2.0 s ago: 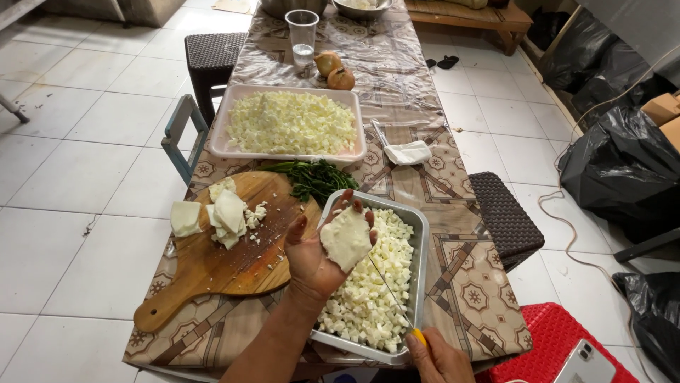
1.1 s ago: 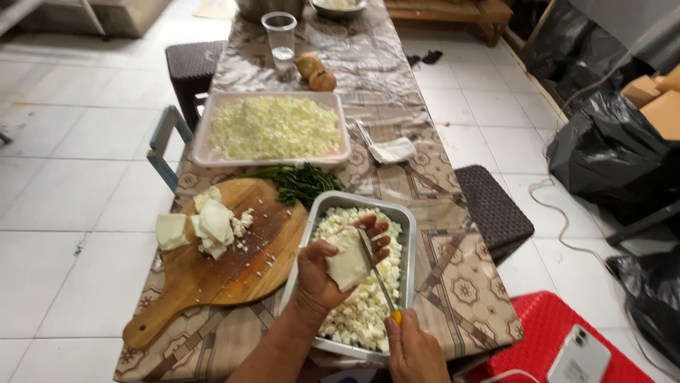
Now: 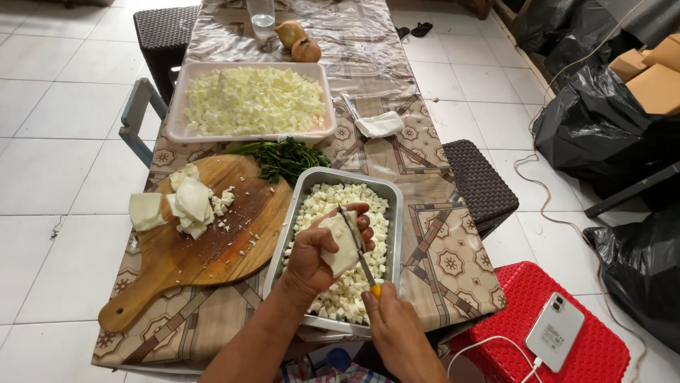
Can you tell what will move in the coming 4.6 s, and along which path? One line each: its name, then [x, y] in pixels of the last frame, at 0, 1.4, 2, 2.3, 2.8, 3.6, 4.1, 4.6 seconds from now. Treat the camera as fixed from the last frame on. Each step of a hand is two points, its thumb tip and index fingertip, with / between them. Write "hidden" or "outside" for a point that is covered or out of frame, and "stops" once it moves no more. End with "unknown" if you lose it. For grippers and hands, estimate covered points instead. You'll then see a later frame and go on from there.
yellow-handled kitchen knife: [369, 273] [369, 275] [362, 275] [358, 279] [355, 277] [345, 279] [379, 263] [397, 265]
flat white cheese slice: [341, 242] [343, 239] [339, 240] [343, 238] [339, 237] [341, 238] [337, 254] [338, 272]
left hand: [334, 249]/[365, 209] [334, 242]/[366, 203] [338, 250]/[362, 208] [335, 246]/[365, 207] [324, 240]/[361, 204] [335, 251]/[358, 209] [328, 214]/[369, 222] [349, 226]/[388, 242]
right hand: [363, 293]/[374, 311] [365, 292]/[373, 311] [359, 293]/[368, 313] [355, 297]/[361, 313] [350, 295]/[359, 314] [342, 297]/[352, 317] [381, 283]/[375, 292] [408, 277]/[431, 283]

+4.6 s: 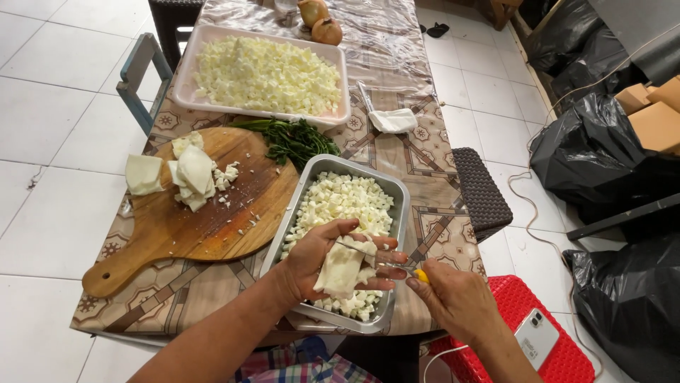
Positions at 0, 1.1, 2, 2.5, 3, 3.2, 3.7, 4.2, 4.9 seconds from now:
yellow-handled kitchen knife: [402, 267] [385, 260] [383, 261] [383, 252] [377, 254] [382, 253] [375, 253] [374, 263] [377, 248]
flat white cheese slice: [343, 267] [338, 260] [336, 254] [337, 253] [339, 253] [338, 251] [340, 250] [341, 252] [344, 240]
left hand: [361, 222]/[398, 244] [347, 213]/[384, 231] [342, 205]/[380, 224] [342, 204]/[382, 217] [342, 203]/[382, 216] [342, 204]/[380, 215] [341, 201]/[382, 213] [346, 206]/[383, 219] [340, 200]/[379, 212]
right hand: [412, 281]/[432, 290] [391, 267]/[413, 286] [391, 272]/[408, 285] [390, 262]/[409, 281] [382, 262]/[398, 280] [387, 263]/[407, 281] [378, 262]/[389, 280] [379, 272]/[400, 283] [382, 256]/[400, 272]

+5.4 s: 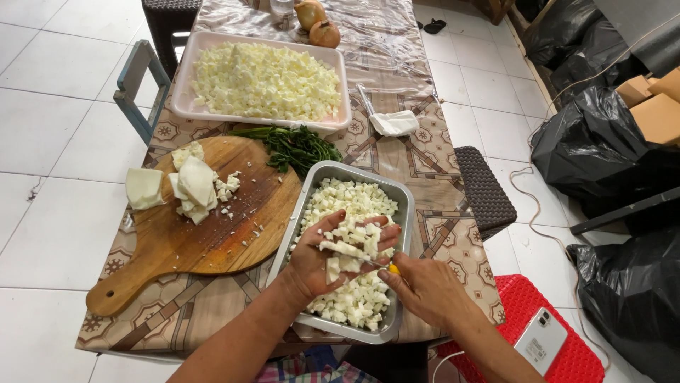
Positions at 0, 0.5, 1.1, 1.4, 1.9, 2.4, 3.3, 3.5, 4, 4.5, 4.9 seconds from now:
yellow-handled kitchen knife: [378, 264] [380, 251] [383, 259] [380, 257] [377, 256] [367, 269] [360, 276] [378, 258] [365, 270] [407, 257] [398, 264]
flat white cheese slice: [347, 249] [351, 235] [349, 233] [349, 232] [351, 231] [352, 225] [351, 220] [349, 223] [344, 224] hidden hidden
left hand: [343, 212]/[385, 220] [340, 207]/[381, 210] [333, 204]/[375, 205] [334, 204]/[375, 205] [333, 204]/[377, 209] [332, 200]/[376, 206] [330, 195]/[374, 195] [325, 198]/[370, 196] [326, 192]/[369, 190] [355, 214]/[353, 184] [385, 254]/[393, 249]
right hand: [383, 273]/[403, 285] [384, 265]/[403, 271] [389, 272]/[408, 283] [386, 269]/[409, 281] [379, 267]/[401, 288] [372, 280]/[401, 295] [364, 285]/[386, 303] [382, 272]/[388, 292] [367, 282]/[384, 304] [409, 276]/[418, 298] [401, 284]/[411, 299]

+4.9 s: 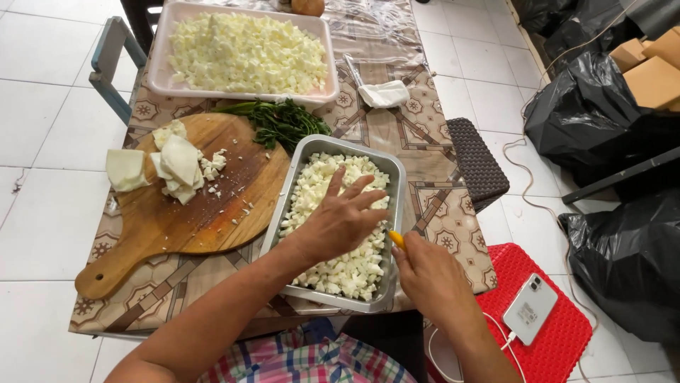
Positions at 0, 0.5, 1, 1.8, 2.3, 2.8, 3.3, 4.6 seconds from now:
yellow-handled kitchen knife: [390, 231] [384, 239] [374, 225] [382, 238] [378, 243] [380, 246] [371, 248] [355, 245]
rounded white cheese slice: [181, 159] [181, 159] [181, 159] [181, 159] [184, 144] [194, 136] [246, 162] [318, 194]
left hand: [378, 223]/[386, 217] [315, 152]/[336, 155] [291, 151]/[342, 158] [350, 216]/[353, 190] [205, 146]/[178, 149] [194, 148]/[199, 144] [224, 142]/[232, 135] [295, 183]/[336, 150]
right hand: [394, 250]/[404, 264] [389, 262]/[383, 280] [375, 245]/[375, 266] [386, 255]/[395, 281] [381, 260]/[395, 284] [382, 263]/[391, 286] [374, 266]/[374, 286] [352, 269]/[358, 282]

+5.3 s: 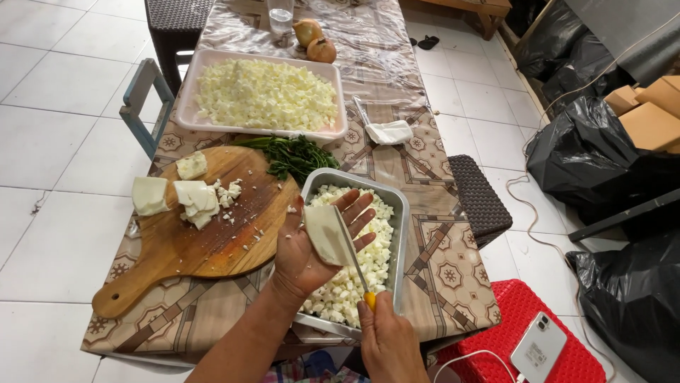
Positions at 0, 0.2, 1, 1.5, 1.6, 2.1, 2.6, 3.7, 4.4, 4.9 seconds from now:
yellow-handled kitchen knife: [362, 282] [362, 281] [363, 274] [356, 274] [361, 273] [358, 274] [356, 273] stops
left hand: [298, 198]/[356, 193] [301, 198]/[358, 193] [312, 203]/[356, 209] [313, 202]/[360, 216] [314, 203]/[359, 212] [305, 197]/[362, 208] [311, 195]/[366, 208] [326, 198]/[372, 218] [309, 196]/[366, 214] [311, 194]/[363, 210]
right hand: [360, 304]/[370, 315] [358, 304]/[370, 313] [359, 294]/[368, 312] [352, 291]/[356, 312] [355, 289]/[361, 312] [354, 293]/[357, 303] [352, 294]/[361, 311] [350, 292]/[356, 300] [345, 288]/[354, 309] [341, 285]/[344, 306]

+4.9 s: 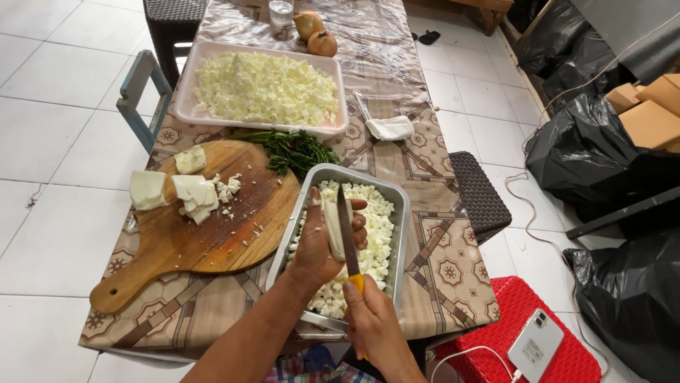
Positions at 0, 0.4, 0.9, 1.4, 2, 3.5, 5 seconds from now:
yellow-handled kitchen knife: [353, 266] [345, 263] [381, 262] [395, 266] [390, 264] [375, 261] [373, 269]
rounded white cheese slice: [336, 224] [348, 229] [336, 246] [339, 264] [339, 263] [340, 271] [344, 267]
left hand: [312, 189]/[364, 205] [321, 196]/[367, 211] [325, 203]/[374, 219] [339, 221]/[382, 233] [341, 223]/[375, 227] [335, 223]/[377, 230] [337, 219]/[376, 224]
right hand: [342, 281]/[344, 302] [338, 280]/[338, 298] [389, 282]/[388, 293] [406, 282]/[421, 291] [398, 280]/[411, 291] [378, 274]/[392, 292] [382, 281]/[392, 296]

